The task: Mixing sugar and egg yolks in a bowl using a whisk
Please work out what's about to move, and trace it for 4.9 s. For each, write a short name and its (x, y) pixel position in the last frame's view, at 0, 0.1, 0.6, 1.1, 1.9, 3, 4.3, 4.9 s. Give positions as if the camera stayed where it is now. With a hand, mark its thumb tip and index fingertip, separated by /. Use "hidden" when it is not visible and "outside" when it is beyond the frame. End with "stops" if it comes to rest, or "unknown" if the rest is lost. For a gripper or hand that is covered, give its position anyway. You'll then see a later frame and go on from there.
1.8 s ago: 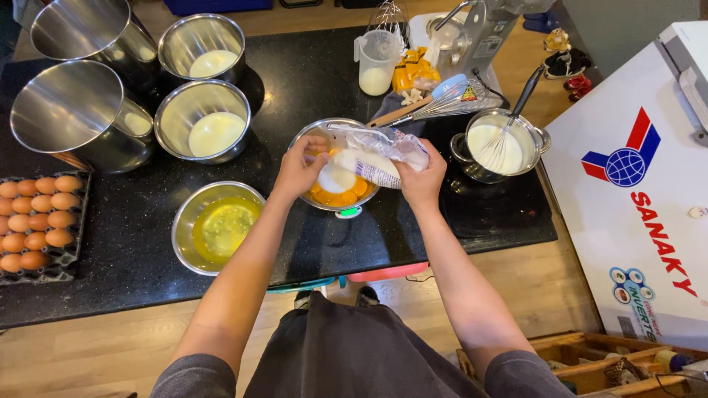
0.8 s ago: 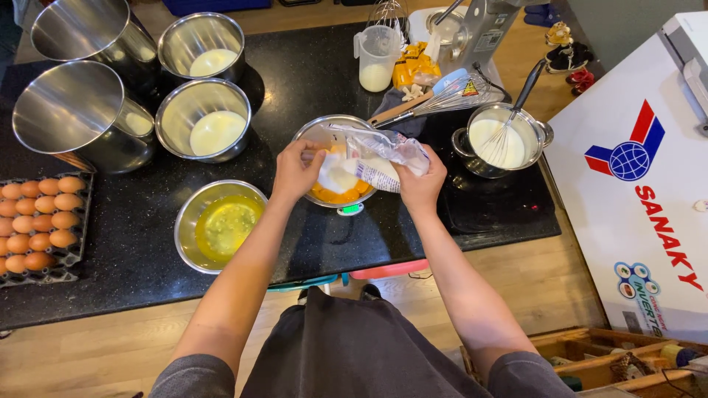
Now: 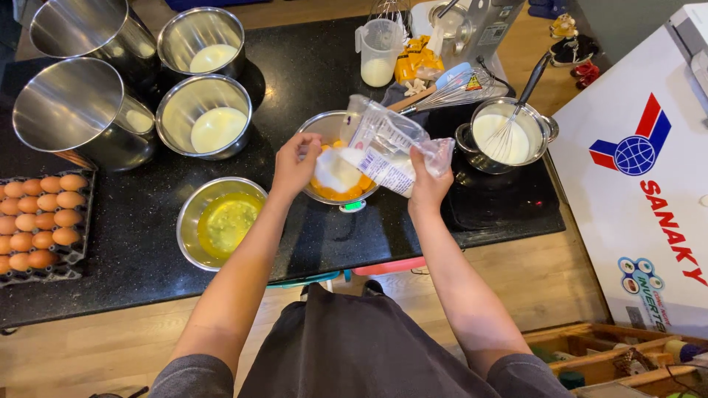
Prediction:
clear plastic sugar bag: (389, 147) (393, 145) (397, 138) (386, 146) (398, 143) (387, 253) (327, 240) hidden
teal plastic box lid: (308, 279) (308, 279) (308, 279) (308, 279) (308, 279) (308, 279) (308, 279) (340, 272)
left hand: (317, 143)/(319, 137) (317, 140)/(320, 136) (319, 136)/(324, 135) (314, 142)/(316, 141) (319, 145)/(323, 145) (366, 240)/(351, 256) (334, 261)/(326, 263) (315, 271)/(316, 269)
right hand: (414, 150)/(426, 140) (420, 149)/(428, 141) (426, 149)/(427, 140) (406, 148)/(416, 142) (425, 156)/(402, 145) (412, 269)/(389, 248) (349, 300)/(337, 299) (346, 282)/(341, 281)

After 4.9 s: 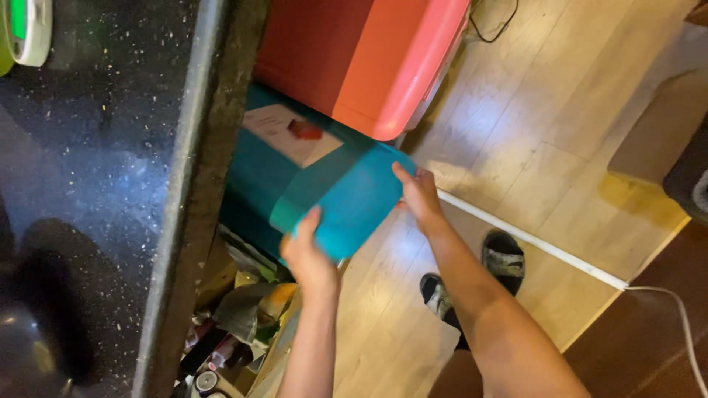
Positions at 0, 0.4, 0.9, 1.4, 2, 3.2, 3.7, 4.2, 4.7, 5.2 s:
teal plastic box lid: (304, 177) (301, 172) (299, 153) (299, 159) (286, 171) (289, 176) (87, 314) stops
left hand: (311, 213)/(317, 206) (249, 228)/(254, 215) (243, 213)/(245, 197) (260, 266)/(273, 256) (256, 271)/(266, 280) (297, 269)/(308, 276) (317, 274)/(301, 278) (338, 255)/(252, 158) outside outside
right hand: (396, 164)/(392, 169) (386, 166)/(382, 168) (377, 149)/(372, 157) (374, 152)/(385, 147) (358, 167)/(369, 155) (355, 181)/(372, 152) (383, 187)/(407, 170) (587, 153)/(575, 150) unknown

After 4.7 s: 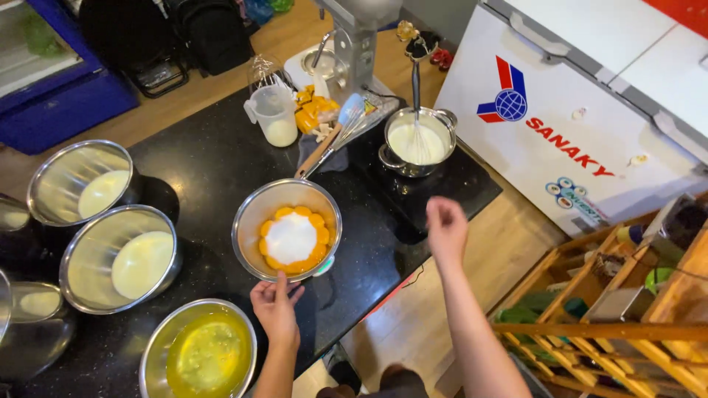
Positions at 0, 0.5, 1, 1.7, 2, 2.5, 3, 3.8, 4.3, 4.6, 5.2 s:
steel bowl of egg yolks and sugar: (287, 230) (290, 231) (361, 255) (377, 238) (376, 234) (377, 233) (372, 230) (375, 229) (373, 223) (373, 222) (366, 222)
black-handled whisk: (417, 115) (417, 119) (475, 115) (412, 210) (398, 201) (403, 202) (389, 197) (395, 189) (371, 194) (377, 192) (382, 191)
left hand: (281, 277)/(273, 280) (287, 280)/(278, 281) (357, 307)/(348, 314) (370, 281)/(365, 291) (349, 283)/(353, 283) (336, 265)/(330, 256) (335, 263)/(329, 251) (335, 262)/(325, 249) (335, 258)/(325, 244) (335, 256)/(325, 242) (328, 258)/(317, 244)
right hand: (430, 204)/(432, 203) (410, 90)/(430, 73) (499, 80)/(492, 104) (434, 188)/(424, 194) (428, 161)/(418, 186) (423, 150)/(431, 181) (412, 150)/(417, 178) (396, 148)/(414, 173) (387, 148)/(396, 175) (376, 151)/(393, 174) (371, 147)/(389, 168)

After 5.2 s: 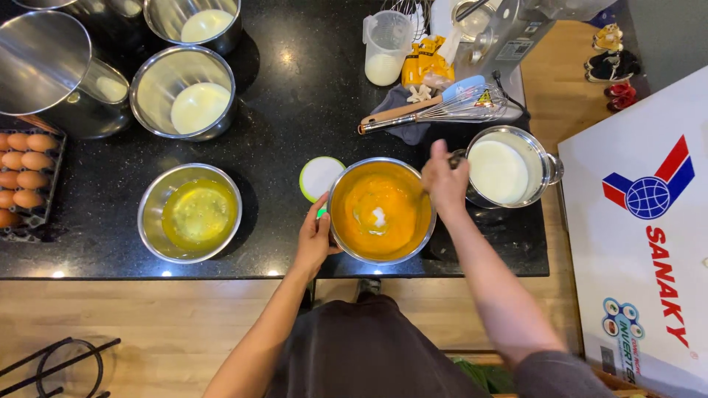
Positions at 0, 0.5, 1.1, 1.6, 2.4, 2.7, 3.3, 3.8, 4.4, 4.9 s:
steel bowl of egg yolks and sugar: (382, 210) (378, 210) (380, 209) (378, 210) (378, 210) (378, 208) (377, 208) (378, 211) (378, 215) (383, 224)
black-handled whisk: (421, 193) (400, 202) (421, 223) (408, 197) (397, 204) (394, 205) (403, 216) (401, 201) (396, 185) (363, 181)
right hand: (440, 146)/(442, 179) (427, 160)/(420, 174) (465, 174)/(457, 206) (459, 170)/(445, 200) (439, 165)/(433, 194) (428, 165)/(427, 196) (433, 165)/(435, 197) (443, 172)/(436, 197) (426, 151)/(423, 180) (361, 143)/(374, 168)

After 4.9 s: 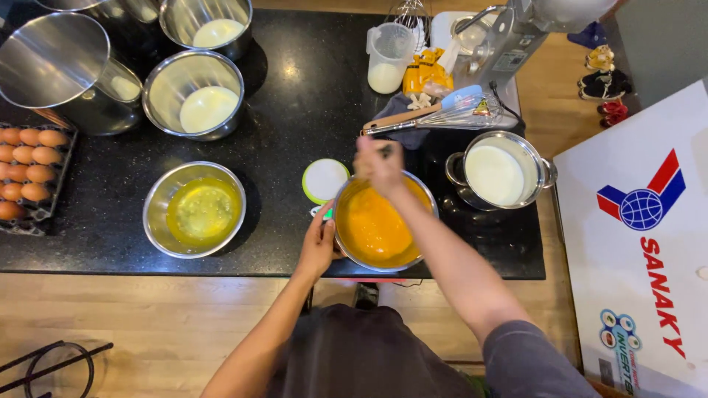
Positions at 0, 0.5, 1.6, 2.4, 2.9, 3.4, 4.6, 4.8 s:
black-handled whisk: (365, 177) (395, 205) (414, 188) (407, 189) (422, 192) (407, 217) (398, 198) (411, 222)
right hand: (364, 140)/(376, 165) (430, 166)/(427, 194) (441, 154)/(437, 184) (437, 156)/(433, 186) (446, 159)/(442, 189) (424, 164)/(430, 192) (403, 186)/(402, 201) (412, 182)/(430, 205)

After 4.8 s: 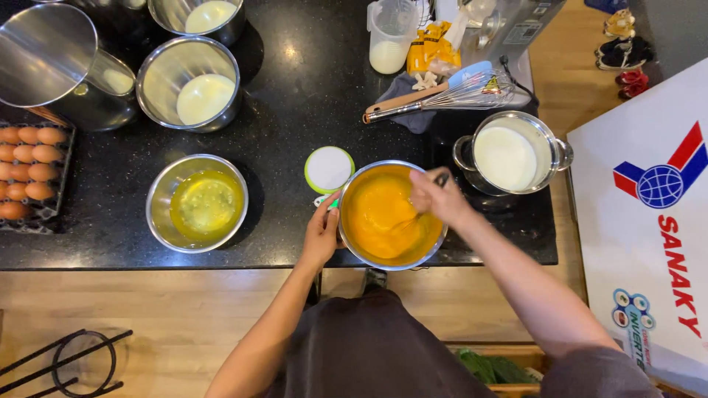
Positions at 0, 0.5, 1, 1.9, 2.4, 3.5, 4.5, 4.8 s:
black-handled whisk: (417, 214) (402, 195) (406, 192) (434, 199) (405, 208) (403, 205) (425, 180) (420, 183)
left hand: (336, 210)/(341, 193) (337, 213)/(339, 193) (337, 219)/(339, 207) (349, 226)/(341, 204) (352, 234)/(340, 206) stops
right hand: (417, 173)/(437, 196) (443, 152)/(440, 183) (459, 149)/(453, 180) (440, 154)/(443, 183) (429, 157)/(432, 187) (450, 159)/(443, 185) (447, 147)/(447, 178) (450, 149)/(449, 180)

